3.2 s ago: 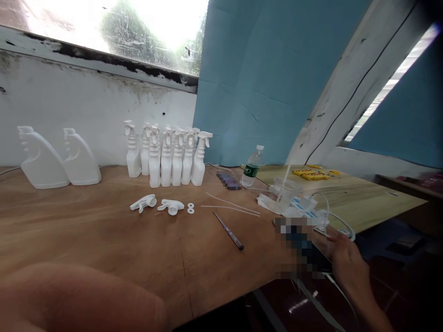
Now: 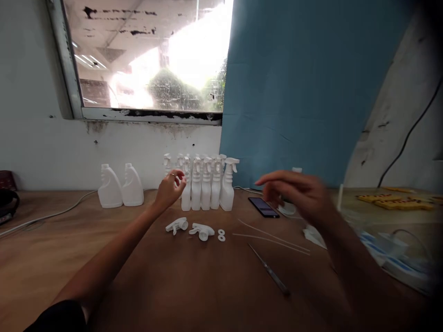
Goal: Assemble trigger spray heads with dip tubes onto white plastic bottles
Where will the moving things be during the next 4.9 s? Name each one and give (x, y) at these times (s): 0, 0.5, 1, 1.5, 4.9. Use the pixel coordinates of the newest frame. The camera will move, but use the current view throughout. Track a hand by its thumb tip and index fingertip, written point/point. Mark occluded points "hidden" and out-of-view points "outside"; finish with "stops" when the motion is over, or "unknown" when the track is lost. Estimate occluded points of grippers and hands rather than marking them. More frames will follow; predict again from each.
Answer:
white trigger spray head: (187, 161) (187, 161) (187, 162) (176, 147) (227, 204)
left hand: (185, 181)/(183, 179) (194, 199)/(182, 188) (191, 173)/(181, 166) (182, 170)/(182, 164) unknown
right hand: (259, 190)/(253, 197) (257, 271)/(267, 264) (257, 271)/(264, 261) (223, 192)/(224, 195) (232, 207)/(231, 203)

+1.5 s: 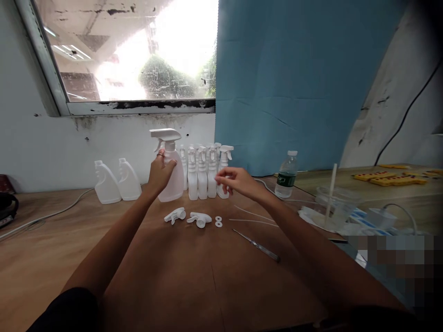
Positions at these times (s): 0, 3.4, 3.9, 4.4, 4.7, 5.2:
white plastic bottle: (172, 178) hidden (104, 191) (101, 191) stops
white trigger spray head: (166, 137) (223, 191) (222, 191) (222, 191) (221, 191) (210, 213)
right hand: (215, 179)/(217, 182) (228, 194)/(227, 190) (227, 194)/(226, 188) (228, 195)/(225, 189) (225, 194)/(223, 188) (214, 215)/(216, 217)

